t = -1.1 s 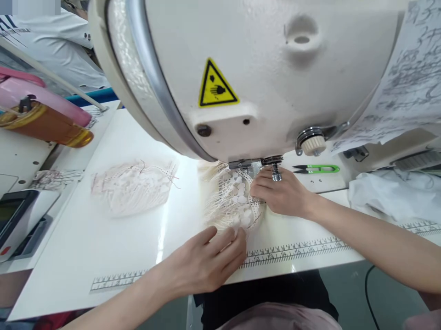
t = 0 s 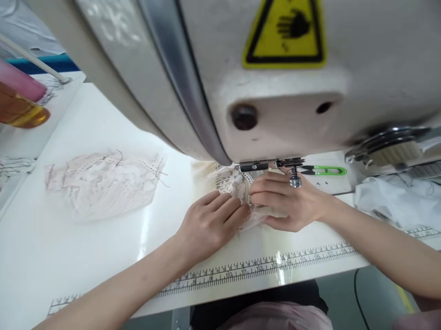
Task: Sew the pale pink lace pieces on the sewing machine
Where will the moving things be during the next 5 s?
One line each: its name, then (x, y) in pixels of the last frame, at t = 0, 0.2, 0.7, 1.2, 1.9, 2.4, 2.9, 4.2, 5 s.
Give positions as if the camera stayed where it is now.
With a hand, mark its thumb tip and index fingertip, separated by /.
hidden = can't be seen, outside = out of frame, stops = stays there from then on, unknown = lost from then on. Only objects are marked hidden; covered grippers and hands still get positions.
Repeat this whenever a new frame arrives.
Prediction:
pale pink lace piece: (236, 192) (234, 190) (238, 186) (244, 186) (239, 183) (231, 179) (234, 180) (229, 178) (225, 173)
left hand: (246, 210)/(245, 214) (241, 207)/(243, 215) (241, 209)/(248, 200) (242, 206)/(248, 194) (244, 206)/(253, 196) (231, 200)/(237, 202) (229, 197)/(241, 186) (240, 195)/(248, 177) (231, 193)/(243, 182)
right hand: (259, 215)/(253, 204) (258, 207)/(253, 204) (259, 200)/(254, 202) (265, 190)/(258, 196) (266, 187)/(260, 191) (251, 197)/(245, 201) (256, 188)/(244, 195) unknown

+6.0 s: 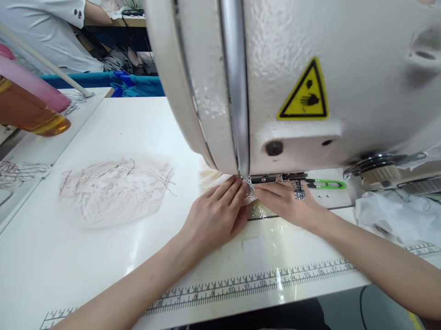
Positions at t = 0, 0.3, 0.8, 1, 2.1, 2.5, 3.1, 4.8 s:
pale pink lace piece: (231, 182) (229, 181) (229, 183) (226, 180) (222, 181) (221, 182) (221, 180) (214, 171)
left hand: (246, 205)/(249, 189) (249, 203)/(251, 187) (242, 203)/(246, 199) (241, 200)/(244, 198) (245, 204)/(246, 190) (249, 205)/(249, 190) (250, 205)/(253, 188) (244, 191)/(241, 185)
right hand: (268, 190)/(260, 194) (270, 190)/(255, 193) (262, 195)/(252, 199) (260, 196)/(251, 202) (256, 203)/(251, 203) (254, 201)/(258, 197) (258, 198)/(258, 190) (263, 190)/(259, 185)

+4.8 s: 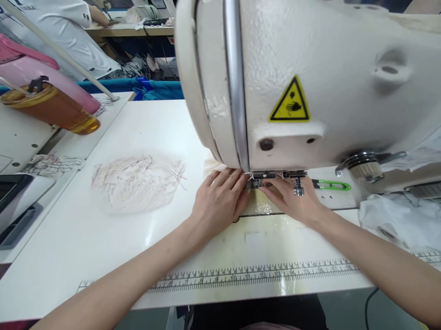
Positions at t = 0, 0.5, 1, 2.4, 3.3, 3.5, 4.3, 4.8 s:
pale pink lace piece: (220, 168) (231, 159) (231, 163) hidden hidden hidden hidden hidden
pale pink lace piece: (138, 182) (138, 182) hidden (242, 212) (241, 207) (244, 195) (249, 195) (248, 196)
left hand: (248, 188)/(245, 182) (215, 156)/(222, 154) unknown
right hand: (266, 187)/(263, 182) (269, 189)/(266, 186) (271, 187)/(264, 184) (264, 186)/(258, 184) (267, 186)/(257, 187) (271, 190)/(259, 188) (268, 190)/(263, 198) (268, 193)/(258, 199)

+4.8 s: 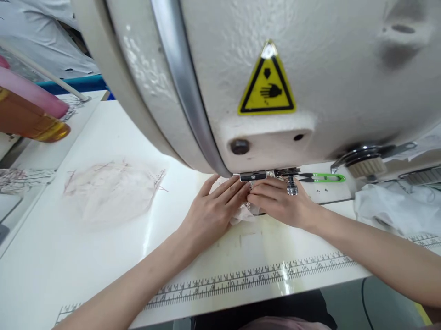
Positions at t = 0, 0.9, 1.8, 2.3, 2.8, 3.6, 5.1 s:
pale pink lace piece: (241, 198) (241, 197) (240, 195) (235, 193) stops
left hand: (236, 200)/(250, 185) (234, 202)/(250, 184) (234, 204)/(251, 190) (230, 200)/(242, 185) (240, 201)/(242, 185) (244, 203)/(245, 184) (234, 203)/(236, 205)
right hand: (262, 193)/(252, 199) (263, 190)/(256, 197) (264, 191)/(252, 195) (253, 197)/(243, 200) (258, 195)/(249, 200) (268, 186)/(257, 186) (257, 200)/(250, 208)

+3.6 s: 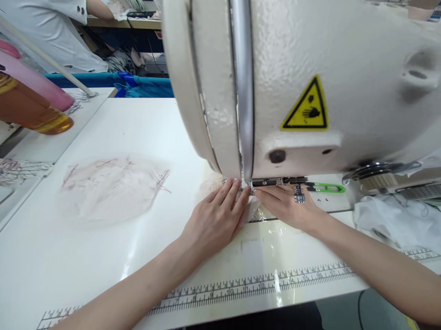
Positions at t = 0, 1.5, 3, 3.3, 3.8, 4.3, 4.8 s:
pale pink lace piece: (236, 192) (238, 196) (236, 202) (236, 201) (239, 201) (242, 201) (232, 189)
left hand: (247, 208)/(249, 189) (238, 207)/(240, 210) (239, 216)/(252, 192) (242, 215)/(249, 190) (244, 212)/(249, 187) (245, 213)/(251, 187) (245, 213)/(253, 202)
right hand: (272, 192)/(260, 192) (260, 206)/(254, 213) (250, 220)/(248, 225) (255, 217)/(250, 220) (264, 204)/(257, 211) (276, 193)/(266, 200) (270, 200)/(257, 206)

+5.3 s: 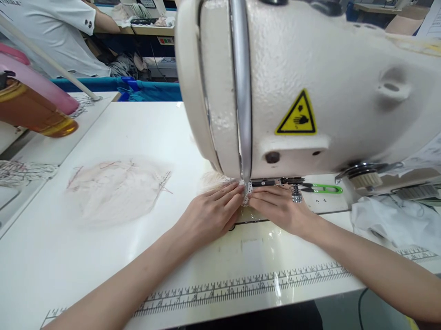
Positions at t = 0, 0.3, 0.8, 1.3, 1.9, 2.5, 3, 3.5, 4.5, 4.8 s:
pale pink lace piece: (231, 186) (228, 185) (226, 184) (223, 184) (223, 185) (223, 184) (220, 183) (219, 175) stops
pale pink lace piece: (118, 190) (118, 190) (118, 190) (118, 190) (118, 190) (118, 190) (118, 190) (118, 190) (123, 194) outside
left hand: (240, 205)/(245, 198) (240, 206)/(245, 196) (241, 208)/(249, 191) (242, 208)/(251, 190) (243, 204)/(248, 190) (245, 204)/(249, 188) (245, 200)/(247, 187) (246, 204)/(249, 187) (95, 186)/(103, 190) outside
right hand: (258, 201)/(248, 206) (259, 200)/(253, 203) (258, 205)/(254, 193) (264, 201)/(254, 195) (263, 201)/(255, 187) (255, 206)/(255, 185) (254, 203)/(252, 184) (260, 198)/(262, 188) (266, 200)/(263, 197) (264, 199)/(267, 197)

